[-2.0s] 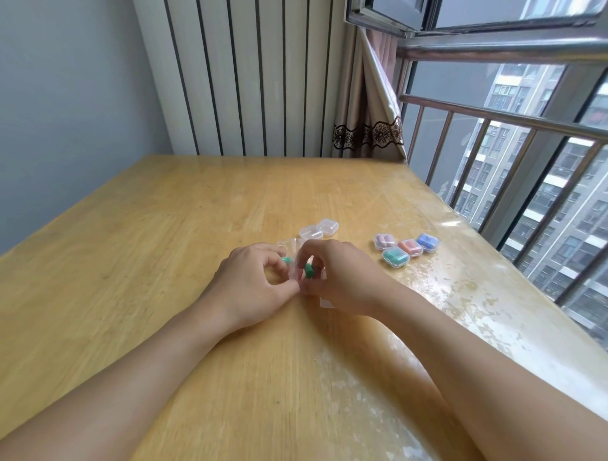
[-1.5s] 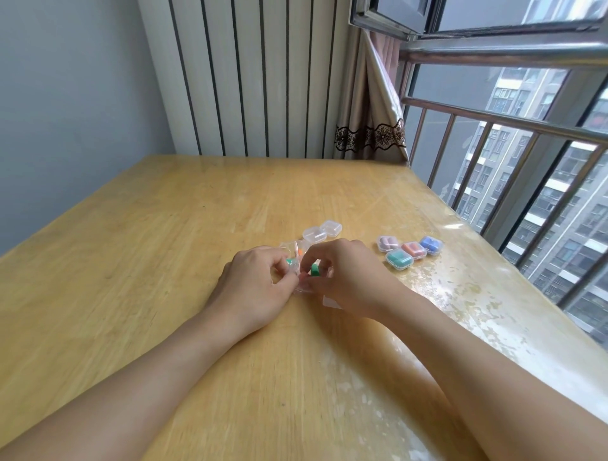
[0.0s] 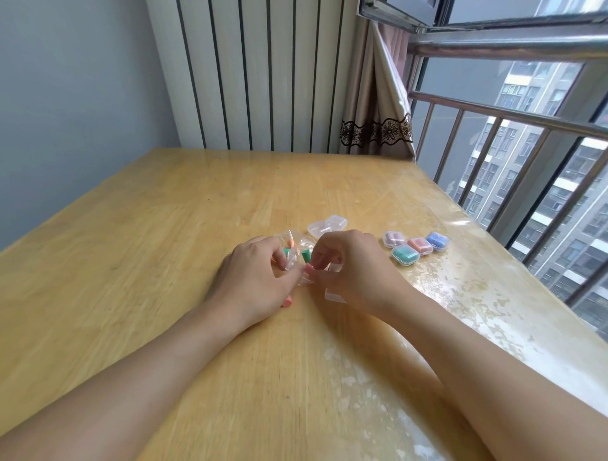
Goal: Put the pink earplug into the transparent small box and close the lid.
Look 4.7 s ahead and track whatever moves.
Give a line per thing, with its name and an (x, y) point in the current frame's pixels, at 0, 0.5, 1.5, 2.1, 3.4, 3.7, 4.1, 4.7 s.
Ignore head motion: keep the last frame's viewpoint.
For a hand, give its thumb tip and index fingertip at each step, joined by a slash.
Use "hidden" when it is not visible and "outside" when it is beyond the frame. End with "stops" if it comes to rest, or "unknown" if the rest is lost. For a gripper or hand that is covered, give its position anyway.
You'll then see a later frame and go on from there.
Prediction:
larger clear rectangular box: (334, 292) (334, 292) (334, 292) (334, 292) (342, 290) (340, 289) (340, 284) (341, 278)
pink earplug: (286, 302) (300, 293) (330, 274) hidden (325, 288) (327, 287) (327, 287) (339, 281)
pink earplug: (309, 270) (327, 241) (355, 267) (350, 269) (341, 286) (341, 286) (346, 284) (346, 281)
left hand: (302, 260)/(285, 272) (280, 291)/(280, 286) (330, 279)/(332, 275) (340, 306)/(348, 300) (336, 298)/(330, 283) (332, 298)/(319, 258) (335, 300)/(333, 248) (338, 290)/(338, 253)
right hand: (307, 271)/(313, 266) (326, 246)/(318, 239) (354, 275)/(347, 266) (345, 277)/(345, 268) (335, 284)/(340, 284) (337, 282)/(341, 282) (347, 269)/(353, 261) (338, 288)/(346, 270)

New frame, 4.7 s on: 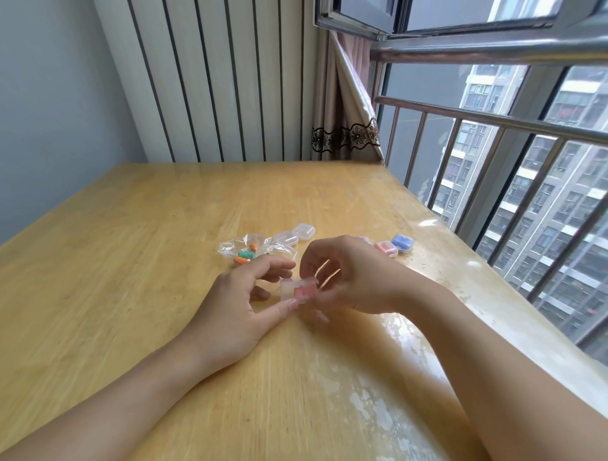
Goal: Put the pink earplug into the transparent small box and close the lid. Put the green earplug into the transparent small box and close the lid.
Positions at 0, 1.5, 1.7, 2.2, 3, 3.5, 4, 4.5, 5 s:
larger clear rectangular box: (299, 290) (339, 233) (333, 254) hidden hidden (325, 258) stops
small clear box: (286, 239) (286, 239) (286, 239) (286, 239) (282, 262) (303, 354) (282, 347) (282, 274) (283, 273)
pink earplug: (300, 293) (338, 232) (330, 253) hidden hidden (333, 252) stops
pink earplug: (308, 292) (353, 235) (351, 252) hidden hidden (341, 254) stops
left hand: (301, 301)/(299, 264) (279, 296)/(257, 230) (280, 294)/(256, 238) (269, 284)/(243, 237) (291, 284)/(280, 245) (270, 281)/(280, 275) (270, 288)/(276, 284) (282, 292)/(278, 256) (284, 291)/(282, 262)
right hand: (301, 300)/(308, 281) (345, 243)/(351, 235) (334, 259)/(341, 257) (303, 254)/(290, 228) (289, 259)/(271, 257) (304, 278)/(283, 266) (280, 371)/(264, 346) (283, 298)/(268, 261) (278, 281)/(277, 255)

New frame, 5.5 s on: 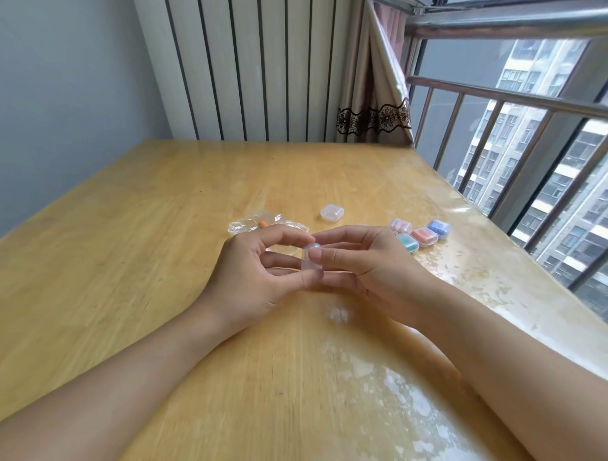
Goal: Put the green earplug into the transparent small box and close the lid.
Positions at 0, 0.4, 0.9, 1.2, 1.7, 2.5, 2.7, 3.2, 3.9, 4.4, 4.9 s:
clear plastic bag: (266, 224) (266, 224) (266, 224) (266, 224) (281, 242) (282, 238) (283, 241) (293, 241) (283, 239) (280, 228) (280, 228)
small clear box: (313, 258) (309, 258) (323, 271) (321, 273) (311, 279) (311, 279) (311, 279) (311, 279) (311, 279) (311, 279) (322, 277)
green earplug: (268, 231) (268, 231) (268, 231) (268, 231) (268, 231) (269, 240) (265, 243) (275, 238) (291, 229) (317, 255) (324, 262)
green earplug: (291, 234) (291, 234) (291, 234) (291, 234) (291, 234) (285, 241) (293, 248) (307, 248) (314, 233) (335, 250) (336, 259)
left hand: (320, 274)/(314, 246) (311, 270)/(308, 248) (314, 273)/(305, 272) (315, 260)/(305, 262) (264, 244)/(273, 233) (271, 242)/(281, 243) (269, 241)/(281, 244) (275, 247)/(289, 232) (260, 240)/(278, 222) (276, 237)/(282, 219) (320, 286)/(311, 278)
right hand: (313, 257)/(309, 248) (311, 263)/(306, 252) (330, 250)/(335, 236) (329, 251)/(325, 239) (304, 243)/(297, 237) (298, 246)/(298, 247) (302, 256)/(290, 255) (301, 253)/(306, 257) (307, 237)/(298, 236) (331, 256)/(316, 253) (324, 269)/(309, 269)

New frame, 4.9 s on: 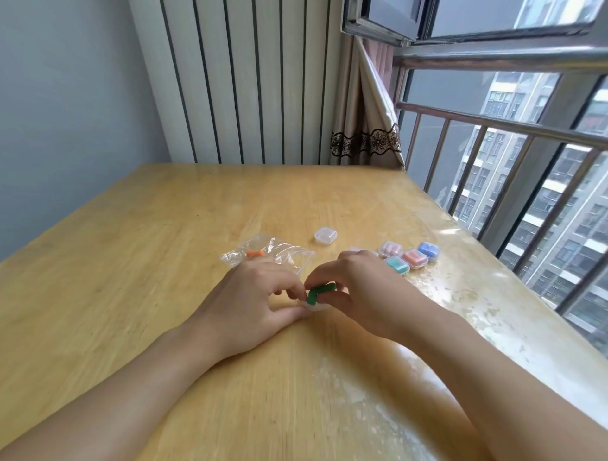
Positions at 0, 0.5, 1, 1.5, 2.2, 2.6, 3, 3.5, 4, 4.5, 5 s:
small clear box: (314, 303) (315, 293) (322, 314) (328, 318) (325, 314) (322, 315) (329, 312) (324, 309) (329, 310) (326, 302) (324, 271)
green earplug: (313, 297) (318, 287) (323, 320) (323, 318) (323, 314) (325, 313) (322, 308) (327, 304) (325, 312) (332, 300) (334, 276)
green earplug: (326, 288) (329, 291) (332, 294) (329, 315) (330, 313) (333, 312) (335, 311) (334, 308) (334, 314) (340, 305) (341, 278)
left hand: (314, 310)/(305, 302) (311, 304)/(309, 290) (319, 326)/(324, 315) (317, 324)/(317, 320) (317, 313)/(318, 296) (314, 300)/(319, 290) (319, 313)/(321, 288) (318, 309)/(319, 298) (328, 325)/(321, 302) (321, 317)/(324, 281) (319, 290)/(315, 271)
right hand: (317, 293)/(303, 293) (318, 290)/(311, 293) (333, 299)/(317, 288) (334, 310)/(319, 305) (325, 316)/(319, 300) (316, 313)/(320, 306) (317, 287)/(323, 302) (321, 319)/(328, 304) (322, 296)/(328, 299) (320, 294)/(324, 289) (317, 270)/(330, 248)

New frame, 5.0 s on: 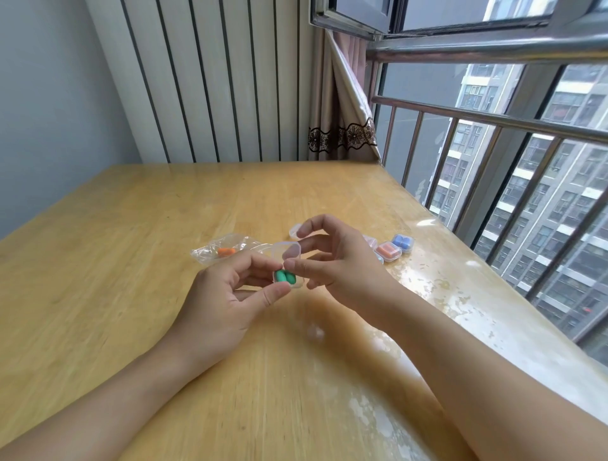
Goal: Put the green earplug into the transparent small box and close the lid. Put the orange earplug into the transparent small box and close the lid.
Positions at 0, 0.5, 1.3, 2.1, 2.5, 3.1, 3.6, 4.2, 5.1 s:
clear plastic bag: (233, 249) (233, 249) (233, 249) (233, 249) (233, 249) (252, 258) (251, 271) (251, 275) (261, 276)
small clear box: (288, 269) (284, 263) (273, 266) (273, 275) (322, 268) hidden hidden (330, 269) (330, 269)
green earplug: (281, 276) (275, 267) (272, 265) (277, 275) (323, 268) hidden hidden (333, 268) (333, 268)
green earplug: (291, 278) (285, 271) (280, 264) (283, 271) (330, 267) hidden hidden (341, 268) (341, 268)
pair of orange earplugs: (226, 251) (226, 251) (226, 251) (226, 251) (226, 251) (226, 251) (226, 251) (228, 288) (236, 291)
left hand: (287, 289)/(283, 270) (276, 275)/(282, 256) (273, 269)/(274, 254) (284, 285)/(277, 254) (254, 282)/(234, 230) (224, 267)/(240, 246) (229, 271)/(240, 250) (242, 282)/(251, 276) (251, 279)/(248, 284)
right hand: (287, 268)/(299, 245) (277, 258)/(277, 256) (285, 280)/(280, 254) (287, 285)/(290, 267) (326, 276)/(329, 260) (282, 274)/(262, 265) (267, 281)/(267, 247) (269, 289)/(252, 285) (249, 287)/(269, 288)

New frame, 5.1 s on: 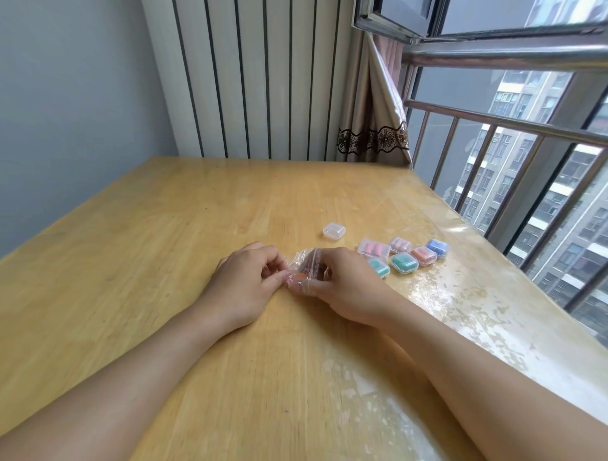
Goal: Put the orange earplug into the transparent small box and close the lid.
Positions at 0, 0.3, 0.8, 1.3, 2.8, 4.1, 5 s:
clear plastic bag: (304, 269) (297, 267) (282, 259) (251, 235) stops
small clear box: (333, 231) (333, 231) (333, 231) (333, 231) (307, 256) (312, 268) (316, 297)
pair of orange earplugs: (299, 278) (309, 277) (319, 274) hidden (269, 263) (270, 266) (291, 258)
left hand: (289, 273)/(287, 277) (273, 267)/(273, 271) (253, 262)/(256, 265) (293, 247)/(311, 245) (313, 262)/(311, 260) (299, 266)/(304, 269) (289, 262)/(310, 245)
right hand: (289, 280)/(305, 282) (308, 282)/(317, 278) (321, 281)/(316, 277) (297, 262)/(288, 248) (311, 242)/(300, 255) (311, 273)/(304, 243) (319, 266)/(313, 249)

